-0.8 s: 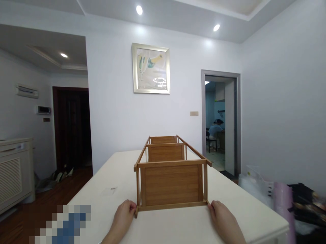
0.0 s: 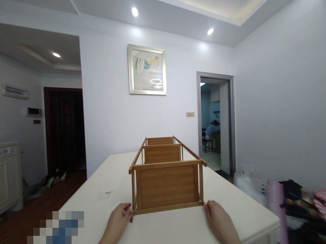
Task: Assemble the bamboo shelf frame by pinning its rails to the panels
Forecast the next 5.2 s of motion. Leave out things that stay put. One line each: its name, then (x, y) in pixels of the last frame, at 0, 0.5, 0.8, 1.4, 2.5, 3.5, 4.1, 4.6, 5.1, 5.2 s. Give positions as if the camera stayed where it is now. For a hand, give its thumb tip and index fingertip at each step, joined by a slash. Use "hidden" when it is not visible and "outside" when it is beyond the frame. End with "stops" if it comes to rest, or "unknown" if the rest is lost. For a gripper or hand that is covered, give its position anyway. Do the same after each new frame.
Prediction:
bamboo shelf frame: (166, 177) (165, 177) (165, 177) (166, 177) (174, 173) (176, 181) stops
small metal hex key: hidden hidden hidden hidden (143, 190) (141, 179) (144, 180) (145, 183) (145, 180) (145, 180)
left hand: (128, 209)/(131, 209) (126, 212)/(129, 213) (126, 209)/(129, 215) (119, 202)/(122, 200) (144, 188)/(142, 195) (141, 179)/(142, 177) (146, 178)/(144, 179) (148, 175)/(146, 183) (147, 180)/(147, 181) (146, 181)/(147, 181)
right hand: (207, 204)/(207, 212) (207, 204)/(207, 212) (203, 204)/(206, 212) (204, 204)/(207, 212) (213, 195)/(212, 198) (218, 198)/(218, 203) (206, 184)/(206, 177) (173, 165)/(173, 173) stops

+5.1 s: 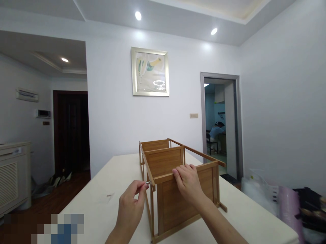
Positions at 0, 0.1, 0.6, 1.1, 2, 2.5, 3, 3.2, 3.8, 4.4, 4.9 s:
small metal hex key: (146, 185) (146, 185) (145, 186) (146, 184) (146, 186) (146, 189) (145, 186) (144, 185) (146, 182) (144, 187) (143, 178)
left hand: (147, 185)/(147, 186) (147, 186)/(147, 186) (147, 187)/(150, 185) (146, 180)/(147, 181) (145, 199)/(147, 189) (149, 195)/(142, 183) (148, 191)/(144, 185) (147, 186)/(146, 183) (146, 176)/(141, 169) (147, 193)/(144, 191) (143, 174)/(143, 174)

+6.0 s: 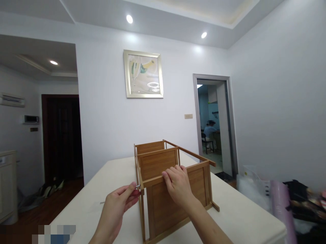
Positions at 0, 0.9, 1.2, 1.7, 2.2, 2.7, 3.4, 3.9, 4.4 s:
bamboo shelf frame: (171, 188) (171, 188) (170, 189) (163, 191) (164, 190) (161, 190) (152, 188) (154, 185) (156, 187)
small metal hex key: (137, 188) (136, 182) (125, 178) (122, 186) (167, 194) (227, 176) (201, 186) (196, 178) (195, 188)
left hand: (136, 182)/(137, 186) (138, 178)/(137, 177) (130, 175)/(129, 176) (126, 187)/(122, 185) (169, 193)/(169, 192) (181, 184)/(175, 179) (162, 187)/(156, 180) (193, 181)/(190, 171) (191, 191)/(191, 180)
right hand: (165, 171)/(167, 181) (165, 171)/(167, 180) (164, 171)/(165, 180) (150, 180)/(151, 185) (173, 185)/(167, 179) (229, 168)/(225, 164) (202, 183)/(200, 184) (199, 177)/(197, 176) (198, 188)/(195, 187)

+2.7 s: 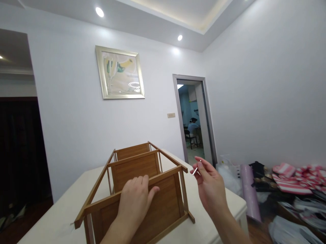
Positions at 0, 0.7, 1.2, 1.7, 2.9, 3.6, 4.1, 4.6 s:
bamboo shelf frame: (137, 195) (127, 194) (128, 191) (127, 194) (125, 195) (122, 197) stops
small metal hex key: (196, 169) (176, 182) (171, 176) (169, 187) (168, 187) (169, 188) (169, 189) (168, 181)
left hand: (157, 185)/(152, 180) (139, 191)/(132, 185) (169, 179)/(167, 170) (165, 190)/(165, 179) (165, 191)/(165, 177) (160, 193)/(163, 178) (158, 192)/(163, 177) (162, 192)/(163, 178)
right hand: (197, 162)/(195, 159) (176, 180)/(177, 181) (174, 175)/(172, 174) (171, 185)/(168, 186) (171, 185)/(166, 186) (171, 186)/(168, 184) (174, 205)/(168, 194) (167, 172)/(164, 168)

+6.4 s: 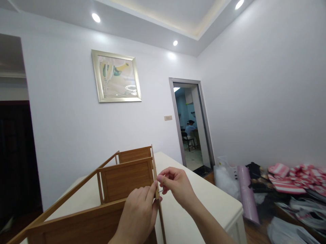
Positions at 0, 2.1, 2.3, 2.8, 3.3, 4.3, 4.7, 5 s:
bamboo shelf frame: (111, 207) (115, 209) (115, 209) (116, 206) (115, 202) (110, 203) (110, 203) (108, 199)
small metal hex key: (160, 188) hidden hidden hidden hidden (173, 216) (168, 221) (168, 218)
left hand: (156, 197)/(158, 184) outside/(152, 236) outside/(156, 232) (161, 243)/(155, 241) (129, 229)/(144, 227) (135, 237)/(145, 231) (133, 239)/(144, 229) (131, 239)/(145, 225)
right hand: (157, 175)/(159, 178) (168, 222)/(168, 225) (167, 224)/(168, 228) (163, 216)/(167, 223) (161, 207)/(165, 213) (176, 214)/(174, 214) (171, 220)/(169, 218) (169, 218)/(169, 218)

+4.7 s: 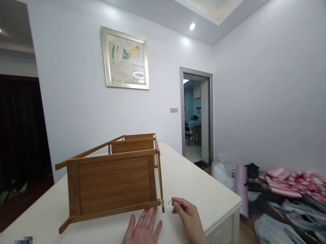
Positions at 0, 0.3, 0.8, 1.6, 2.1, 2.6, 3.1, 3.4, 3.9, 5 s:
bamboo shelf frame: (116, 180) (115, 177) (115, 176) (114, 176) (114, 176) (114, 176) (115, 176) (115, 176) (116, 177) (124, 173)
small metal hex key: (171, 202) (170, 200) (169, 199) (169, 197) (169, 198) (168, 198) (171, 203) (172, 206) (169, 190) (171, 204)
left hand: (136, 212)/(146, 206) (135, 212)/(147, 203) (133, 212)/(148, 203) (130, 213)/(147, 203) (130, 213)/(147, 202) (131, 212)/(147, 202) (132, 210)/(148, 202) (131, 211)/(148, 203) (132, 211)/(148, 203) (136, 209)/(152, 200)
right hand: (174, 201)/(171, 199) (172, 200)/(171, 200) (170, 197)/(168, 196) (170, 197)/(168, 197) (170, 198)/(167, 198) (170, 198)/(166, 204) (169, 197)/(169, 199) (171, 206)/(170, 202) (168, 189)/(166, 187) (172, 210)/(171, 209)

